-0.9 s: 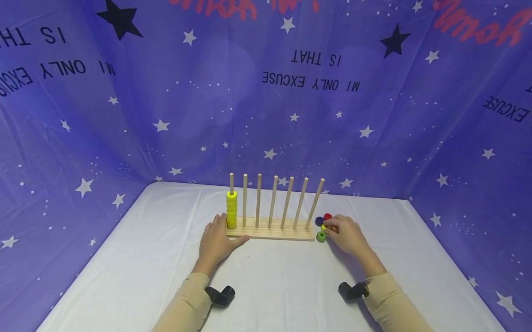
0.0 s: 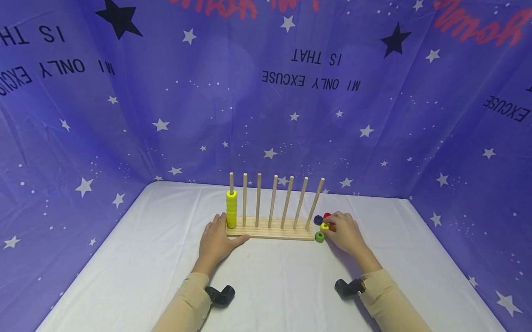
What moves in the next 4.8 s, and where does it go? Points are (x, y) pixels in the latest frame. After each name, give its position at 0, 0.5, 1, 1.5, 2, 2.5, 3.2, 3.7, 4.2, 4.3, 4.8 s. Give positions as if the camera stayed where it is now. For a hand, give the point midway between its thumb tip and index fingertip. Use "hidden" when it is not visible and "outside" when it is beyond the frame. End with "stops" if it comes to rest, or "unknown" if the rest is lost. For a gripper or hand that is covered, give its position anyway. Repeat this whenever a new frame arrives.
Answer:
yellow wooden bead: (325, 226) (324, 228) (329, 210) (334, 179) (319, 161) (281, 159) (231, 170) (231, 172) (231, 174) (231, 174) (230, 178)
right hand: (321, 228) (321, 230) (327, 210) (332, 180) (317, 160) (276, 158) (227, 169) (227, 171) (228, 174) stops

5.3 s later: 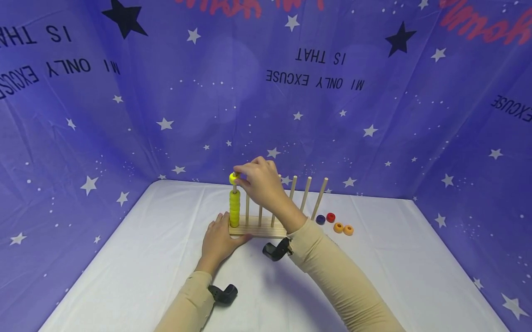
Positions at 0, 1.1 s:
yellow wooden bead: (234, 177) (235, 189)
right hand: (232, 177) (249, 175)

